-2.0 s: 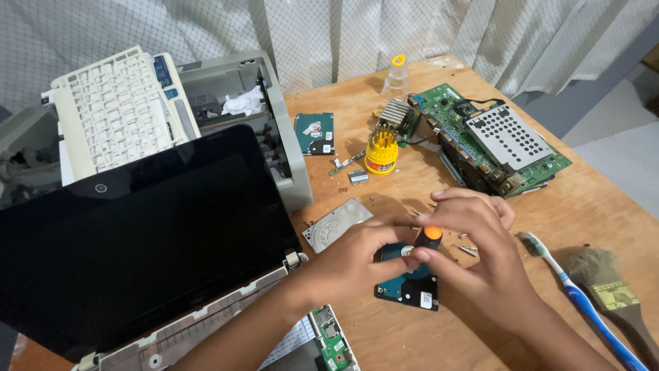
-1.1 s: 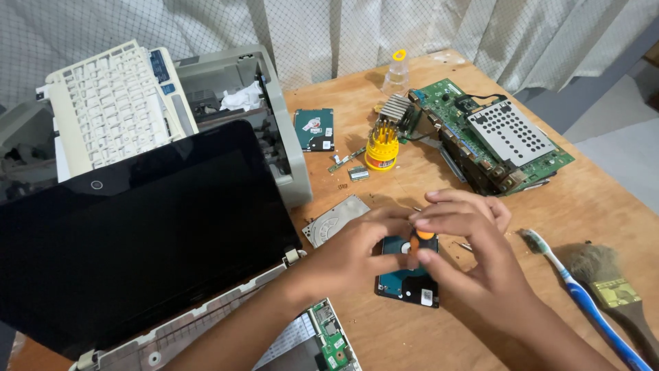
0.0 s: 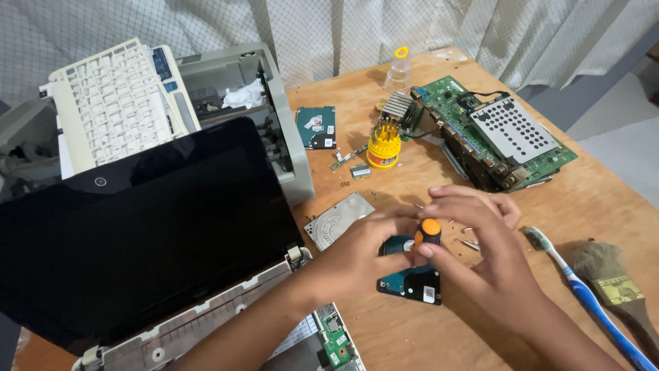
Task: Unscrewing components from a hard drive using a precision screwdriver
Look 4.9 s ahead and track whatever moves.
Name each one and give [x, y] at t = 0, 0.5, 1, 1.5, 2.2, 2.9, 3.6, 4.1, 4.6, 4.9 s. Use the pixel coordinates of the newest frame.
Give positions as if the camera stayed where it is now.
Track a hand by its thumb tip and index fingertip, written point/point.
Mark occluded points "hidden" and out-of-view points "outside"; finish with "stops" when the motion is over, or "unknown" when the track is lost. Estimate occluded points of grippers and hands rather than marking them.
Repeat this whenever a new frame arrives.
black and orange precision screwdriver: [426, 237] [427, 235] [424, 241] [425, 236] [423, 235] [430, 232] [479, 207] [472, 213] [627, 167] [640, 158]
left hand: [426, 256]/[432, 237] [427, 251]/[418, 238] [432, 266]/[438, 217] [426, 252]/[439, 215] [425, 254]/[442, 223] [418, 250]/[423, 219] [414, 247]/[420, 218] [418, 252]/[422, 218] [445, 236]/[463, 209] [454, 214]/[467, 191]
right hand: [426, 245]/[428, 211] [416, 252]/[425, 214] [414, 255]/[412, 221] [422, 250]/[422, 215] [419, 252]/[416, 209] [423, 249]/[426, 208] [476, 221]/[511, 177] [469, 228]/[501, 184] [615, 172]/outside [626, 161]/outside

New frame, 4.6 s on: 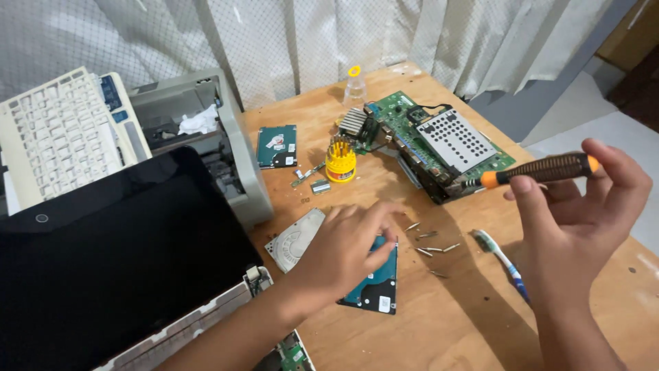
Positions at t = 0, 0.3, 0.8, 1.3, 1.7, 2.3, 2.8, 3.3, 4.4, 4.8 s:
black and orange precision screwdriver: [529, 173] [542, 164] [534, 166] [541, 166] [533, 168] [534, 168] [533, 171] [471, 194] [461, 198] [404, 227]
left hand: [390, 245]/[403, 218] [403, 222]/[413, 199] [405, 230]/[408, 235] [380, 246]/[380, 251] [365, 265]/[363, 266] [348, 254]/[357, 271] [342, 268]/[369, 269] [363, 274]/[369, 270] [353, 267]/[369, 267] [360, 270]/[370, 267]
right hand: [522, 177]/[590, 153] [532, 166]/[602, 143] [523, 170]/[592, 143] [530, 170]/[601, 145] [524, 173]/[585, 140] [525, 172]/[581, 138] [525, 176]/[580, 141] [462, 205]/[511, 168] [454, 210]/[500, 173] [403, 244]/[416, 198]

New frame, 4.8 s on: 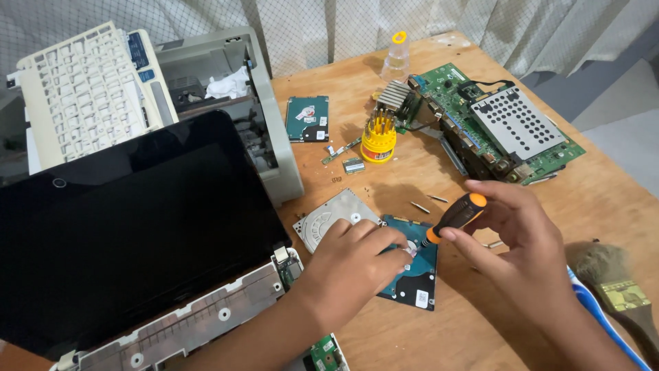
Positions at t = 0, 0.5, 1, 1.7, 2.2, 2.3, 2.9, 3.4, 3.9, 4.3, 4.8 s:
black and orange precision screwdriver: [453, 220] [445, 222] [523, 188] [559, 183] [558, 183] [558, 183] [560, 175] [600, 166] [603, 162] [608, 160] [597, 162]
left hand: [395, 262]/[406, 259] [402, 268]/[402, 256] [399, 268]/[405, 256] [391, 256]/[400, 265] [401, 268]/[408, 254] [404, 263]/[406, 257] [394, 264]/[398, 259] [371, 248]/[393, 255] [446, 233]/[451, 231] [439, 212]/[447, 212] [447, 220]/[445, 214]
right hand: [449, 238]/[471, 187] [440, 243]/[460, 190] [514, 201]/[571, 161] [549, 195]/[614, 151] [545, 198]/[609, 148] [543, 197]/[606, 148] [544, 185]/[619, 149] [585, 172]/outside [586, 170]/outside [587, 169]/outside [577, 171]/outside

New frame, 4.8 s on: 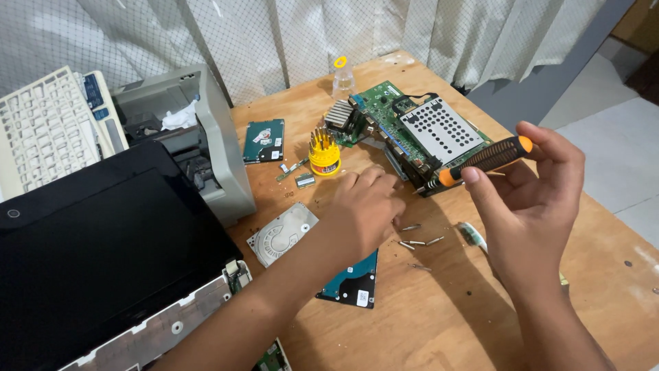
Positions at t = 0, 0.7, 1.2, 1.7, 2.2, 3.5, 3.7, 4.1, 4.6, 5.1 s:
black and orange precision screwdriver: [481, 163] [484, 162] [477, 167] [475, 166] [473, 166] [374, 223] [376, 222] [375, 222] [371, 223] [369, 224]
left hand: [393, 225]/[391, 221] [398, 231]/[393, 222] [321, 254]/[335, 273] [336, 249]/[344, 262] [349, 253]/[353, 256] [347, 295]/[355, 245] [347, 295]/[355, 243] [346, 294]/[355, 242] [344, 261]/[349, 248] [347, 261]/[352, 249]
right hand: [469, 172]/[525, 133] [471, 173]/[525, 132] [467, 174]/[520, 134] [466, 175]/[516, 136] [465, 174]/[516, 136] [372, 252]/[384, 194] [369, 249]/[387, 192] [368, 250]/[385, 195] [366, 249]/[381, 194] [365, 250]/[379, 196]

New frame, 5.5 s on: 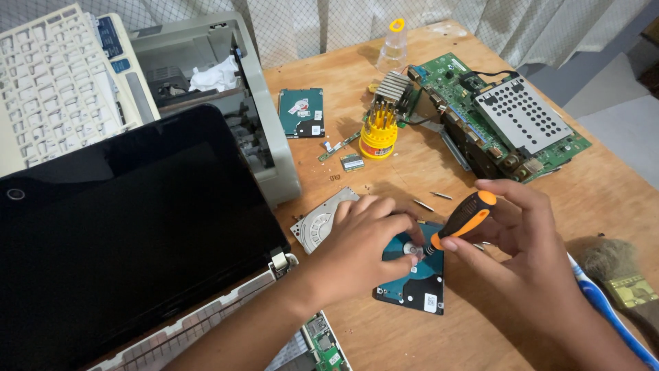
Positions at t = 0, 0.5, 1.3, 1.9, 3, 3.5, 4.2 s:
black and orange precision screwdriver: [461, 221] [463, 229] [456, 236] [448, 235] [444, 233] [444, 239] [446, 240]
left hand: [415, 260]/[418, 245] [413, 260]/[419, 247] [412, 264]/[419, 247] [412, 250]/[436, 225] [425, 258]/[441, 236] [432, 264]/[435, 245] [439, 267]/[432, 246]
right hand: [449, 249]/[480, 187] [449, 256]/[474, 198] [440, 261]/[461, 205] [436, 256]/[466, 208] [431, 252]/[454, 206] [434, 258]/[451, 211] [438, 253]/[452, 215]

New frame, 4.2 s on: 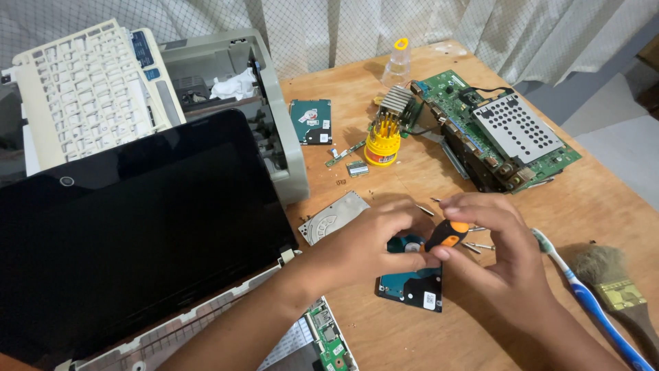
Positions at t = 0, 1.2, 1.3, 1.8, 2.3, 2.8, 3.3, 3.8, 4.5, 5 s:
left hand: [439, 260]/[433, 243] [426, 252]/[435, 243] [424, 252]/[433, 246] [427, 252]/[435, 243] [426, 253]/[433, 244] [431, 259]/[437, 240] [431, 259]/[437, 241] [426, 255]/[435, 246] [434, 257]/[430, 244] [423, 254]/[443, 227]
right hand: [439, 249]/[452, 214] [444, 243]/[454, 206] [444, 241]/[454, 205] [445, 243]/[452, 207] [445, 241]/[449, 206] [438, 246]/[447, 206] [437, 245]/[447, 206] [439, 249]/[462, 198] [443, 248]/[463, 220] [440, 246]/[458, 220]

